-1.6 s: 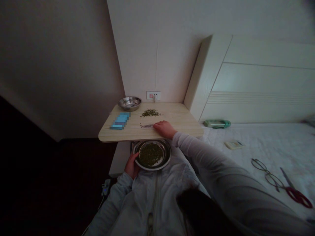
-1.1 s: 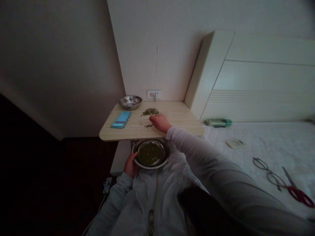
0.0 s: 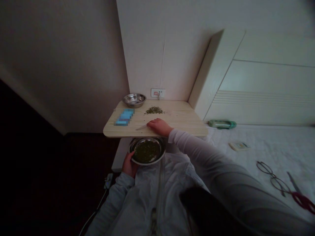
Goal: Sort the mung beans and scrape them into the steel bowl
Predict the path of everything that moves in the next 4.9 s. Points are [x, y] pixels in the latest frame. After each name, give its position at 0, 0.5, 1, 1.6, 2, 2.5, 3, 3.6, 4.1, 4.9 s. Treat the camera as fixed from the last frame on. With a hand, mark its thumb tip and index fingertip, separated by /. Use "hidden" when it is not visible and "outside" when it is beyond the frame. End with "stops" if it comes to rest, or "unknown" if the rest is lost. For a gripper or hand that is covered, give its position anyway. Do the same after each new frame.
steel bowl with mung beans: [147, 151] [147, 150] [143, 148] [144, 148] [143, 148] [141, 149] [142, 149] [141, 149] [151, 150] [155, 148]
clear plastic scraper: [142, 127] [149, 118] [151, 124] [147, 127] [143, 130] [148, 125] [143, 127] [142, 124] [145, 116] [153, 125]
left hand: [135, 153]/[134, 151] [135, 151]/[135, 149] [132, 150]/[133, 147] [132, 150]/[132, 147] [132, 150]/[132, 147] [130, 150]/[130, 148] [130, 150]/[130, 148] [129, 150]/[131, 147] [139, 149]/[140, 148] [142, 147]/[144, 146]
right hand: [150, 128]/[148, 127] [157, 120]/[155, 119] [158, 124]/[155, 124] [154, 126]/[151, 127] [151, 129]/[148, 130] [155, 124]/[152, 126] [150, 127]/[147, 128] [150, 123]/[146, 123] [150, 117]/[148, 116] [160, 124]/[157, 124]

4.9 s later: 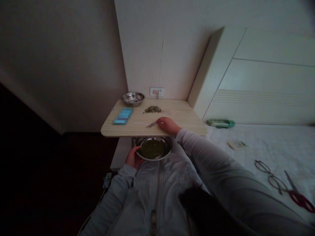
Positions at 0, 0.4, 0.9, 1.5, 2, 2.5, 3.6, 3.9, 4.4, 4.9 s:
clear plastic scraper: [152, 125] [155, 119] [167, 120] [165, 124] [163, 126] [161, 129] [161, 124] [163, 124] stops
left hand: [141, 147]/[143, 146] [144, 148]/[145, 146] [145, 149]/[146, 145] [145, 149]/[145, 146] [145, 149]/[145, 145] [145, 149]/[146, 146] [144, 149]/[146, 146] [144, 149]/[146, 146] [145, 149]/[146, 146] [147, 148]/[149, 145]
right hand: [159, 124]/[156, 123] [163, 119]/[160, 118] [173, 120]/[170, 119] [172, 123]/[169, 122] [170, 124]/[167, 124] [168, 128]/[165, 128] [169, 122]/[165, 122] [170, 121]/[167, 122] [171, 122]/[168, 123] [170, 124]/[167, 125]

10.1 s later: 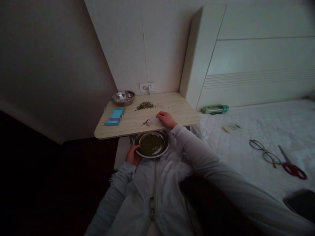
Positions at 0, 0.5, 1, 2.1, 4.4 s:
clear plastic scraper: [153, 121] [152, 120] [152, 120] [152, 123] [157, 112]
right hand: [158, 116]/[156, 119] [157, 116]/[156, 118] [157, 117]/[156, 119] [157, 119]/[156, 121] [161, 111]/[160, 111]

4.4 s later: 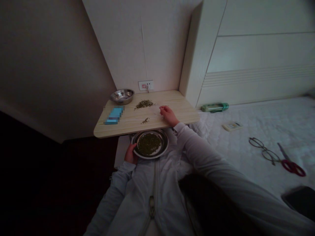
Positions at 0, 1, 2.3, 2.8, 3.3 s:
clear plastic scraper: [156, 111] [154, 115] [150, 117] stops
right hand: [161, 109]/[159, 109] [159, 111]/[156, 111] [156, 117]/[153, 114] stops

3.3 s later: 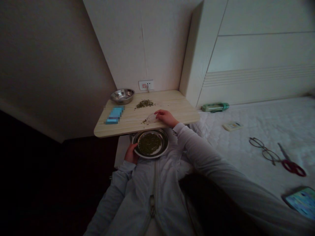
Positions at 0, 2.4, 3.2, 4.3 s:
clear plastic scraper: [152, 118] [148, 117] [146, 120] [145, 121]

